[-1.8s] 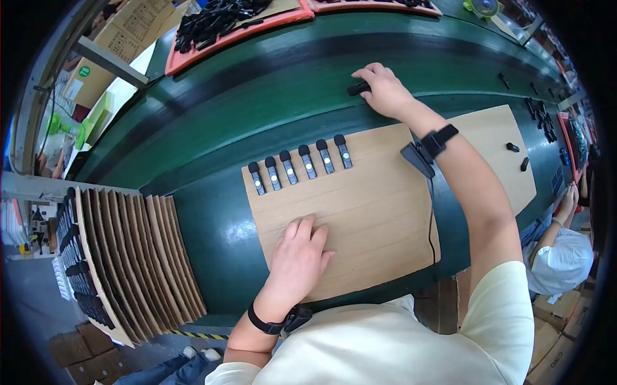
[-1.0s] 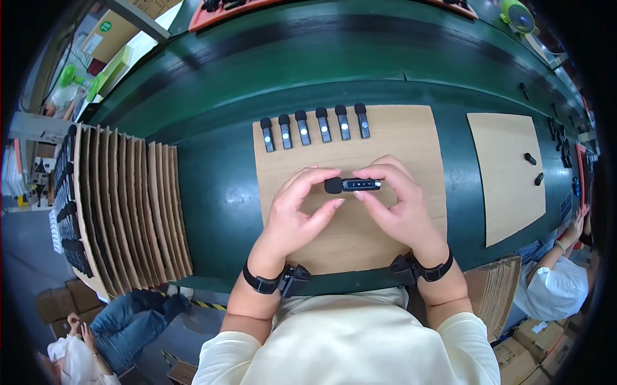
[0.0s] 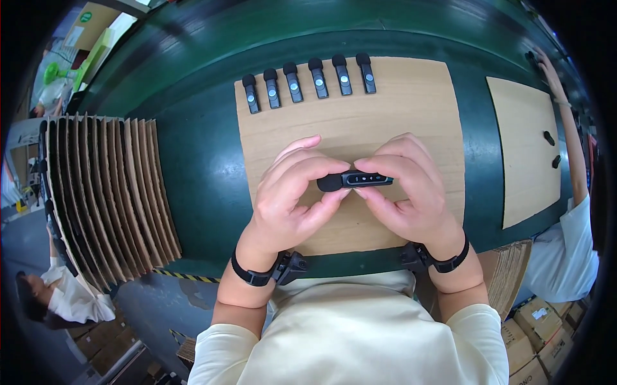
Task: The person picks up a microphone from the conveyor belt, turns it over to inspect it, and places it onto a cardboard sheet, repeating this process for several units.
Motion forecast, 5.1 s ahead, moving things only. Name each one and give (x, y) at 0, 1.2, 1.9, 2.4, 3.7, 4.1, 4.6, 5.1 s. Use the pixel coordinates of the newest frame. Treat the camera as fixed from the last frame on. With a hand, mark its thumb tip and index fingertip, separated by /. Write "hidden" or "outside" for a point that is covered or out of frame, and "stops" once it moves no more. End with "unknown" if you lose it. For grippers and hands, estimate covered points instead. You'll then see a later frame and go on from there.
black clip-on microphone: (355, 180) (360, 166) (395, 92) (391, 73) stops
black clip-on microphone: (549, 139) (549, 139) (549, 139) (549, 139) (504, 101) (364, 164) (346, 173) (346, 179)
left hand: (344, 188)/(342, 167) (347, 184)/(344, 147) (347, 190)/(342, 142) (347, 191)/(342, 143) (328, 180)/(325, 144) (348, 184)/(338, 143) (341, 183)/(337, 160) (344, 188)/(338, 169)
right hand: (360, 186)/(362, 163) (364, 172)/(362, 155) (411, 114)/(407, 99) (401, 99)/(396, 83) (495, 111)/(496, 96) (373, 176)/(370, 149) (364, 184)/(364, 157) (362, 191)/(363, 162)

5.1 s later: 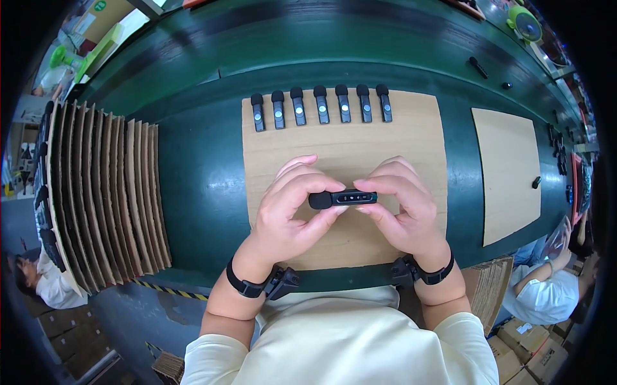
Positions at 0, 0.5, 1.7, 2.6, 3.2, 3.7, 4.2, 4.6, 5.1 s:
black clip-on microphone: (342, 198) (344, 199) (345, 191) (411, 119) (403, 103) stops
black clip-on microphone: (477, 66) (477, 66) (477, 66) (477, 66) (477, 66) (407, 42) (339, 130) (325, 195) (352, 191)
left hand: (340, 206)/(337, 188) (344, 209)/(337, 189) (337, 204)/(335, 185) (338, 204)/(334, 175) (336, 206)/(334, 176) (338, 207)/(336, 177) (345, 197)/(332, 157) (341, 202)/(337, 179) (342, 208)/(339, 188)
right hand: (357, 209)/(360, 183) (355, 212)/(360, 180) (361, 203)/(366, 178) (417, 139)/(418, 127) (410, 127)/(410, 115) (416, 55)/(418, 48) (390, 154)/(383, 127) (364, 205)/(368, 178) (362, 209)/(366, 183)

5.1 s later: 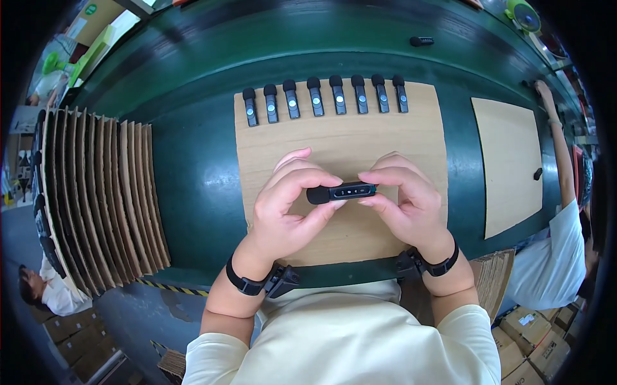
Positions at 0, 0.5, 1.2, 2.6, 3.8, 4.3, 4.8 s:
black clip-on microphone: (341, 193) (330, 196) (327, 191) (346, 192) (349, 169) (339, 175) (328, 190)
black clip-on microphone: (421, 41) (421, 41) (421, 41) (421, 41) (301, 37) (469, 108) (495, 145)
left hand: (339, 203)/(335, 183) (341, 202)/(341, 185) (336, 197)/(329, 180) (333, 193)/(335, 203) (304, 166)/(314, 169) (289, 161)/(299, 174) (288, 184)/(290, 172)
right hand: (359, 204)/(363, 177) (356, 205)/(362, 179) (358, 199)/(373, 180) (356, 202)/(375, 188) (316, 44)/(310, 36) (465, 121)/(466, 118) (485, 154)/(491, 148)

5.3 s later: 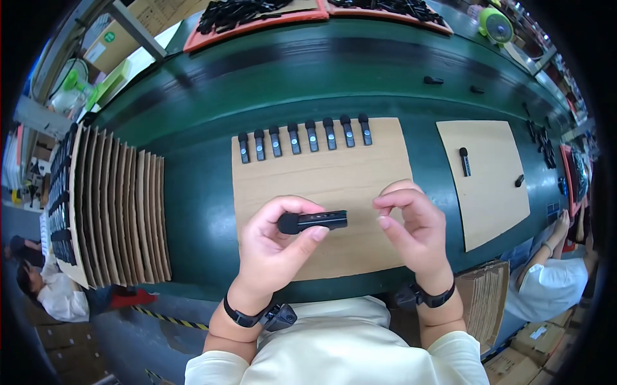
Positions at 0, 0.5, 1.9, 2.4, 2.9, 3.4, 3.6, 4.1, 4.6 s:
black clip-on microphone: (312, 221) (305, 232) (308, 234) (327, 225) (338, 230) (355, 203) (388, 171) (386, 150) (381, 127)
left hand: (322, 229)/(315, 207) (326, 242)/(320, 217) (328, 245)/(321, 222) (338, 237)/(333, 211) (348, 230)/(343, 215) (347, 226)/(343, 199) (330, 231)/(328, 200) (324, 247)/(323, 211) (325, 249)/(324, 212)
right hand: (382, 221)/(379, 206) (361, 232)/(358, 211) (358, 220)/(358, 216) (507, 196)/(500, 204) (350, 205)/(350, 219) (374, 203)/(369, 189) (395, 179)/(394, 161) (395, 173)/(393, 167) (390, 148)/(387, 141)

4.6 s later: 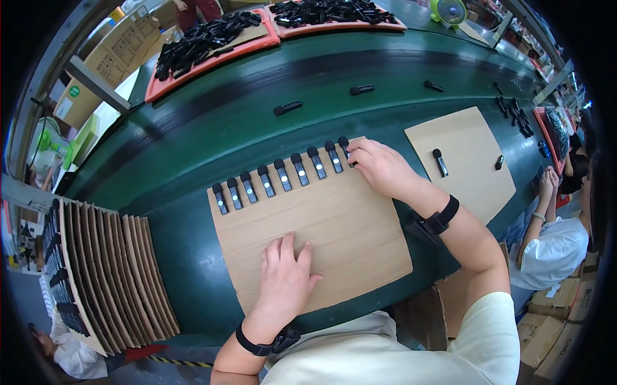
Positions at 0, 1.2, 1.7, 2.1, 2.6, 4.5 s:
black clip-on microphone: (287, 108) (257, 119) (248, 222) (254, 258) (259, 255) (292, 257)
black clip-on microphone: (362, 90) (375, 125) (326, 215) (324, 236) (322, 240) (309, 254)
left hand: (316, 278)/(308, 245) (251, 124)/(245, 116) (262, 214)/(253, 194) (275, 261)/(266, 244) (280, 265)/(269, 250) (312, 278)/(286, 240)
right hand: (360, 167)/(356, 161) (369, 134)/(370, 116) (327, 227)/(325, 201) (323, 247)/(320, 227) (322, 252)/(318, 232) (306, 263)/(297, 237)

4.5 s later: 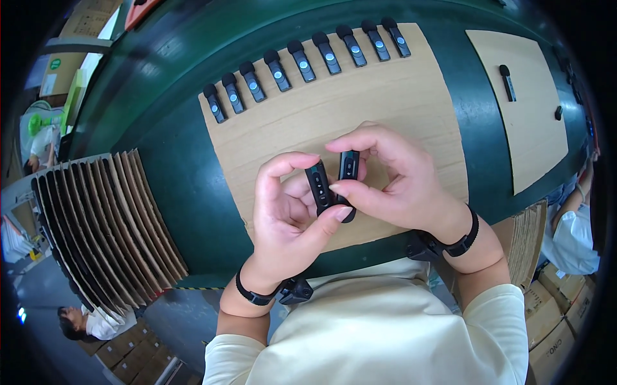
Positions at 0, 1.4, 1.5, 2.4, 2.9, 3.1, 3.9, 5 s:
black clip-on microphone: (320, 188) (318, 186) (314, 178) (238, 146) (231, 143) stops
black clip-on microphone: (347, 178) (346, 181) (344, 174) (345, 155) (341, 155) (337, 154) (316, 148) (252, 136)
left hand: (347, 212)/(311, 153) (328, 191)/(318, 166) (321, 186)/(311, 161) (245, 173)/(237, 154) (245, 179)/(228, 151) (301, 216)/(293, 183) (333, 226)/(331, 195) (300, 234)/(297, 214)
right hand: (340, 189)/(328, 149) (345, 190)/(341, 168) (344, 187)/(341, 163) (353, 153)/(352, 140) (344, 155)/(345, 140) (341, 154)/(341, 135) (340, 159)/(330, 147) (305, 112)/(287, 95)

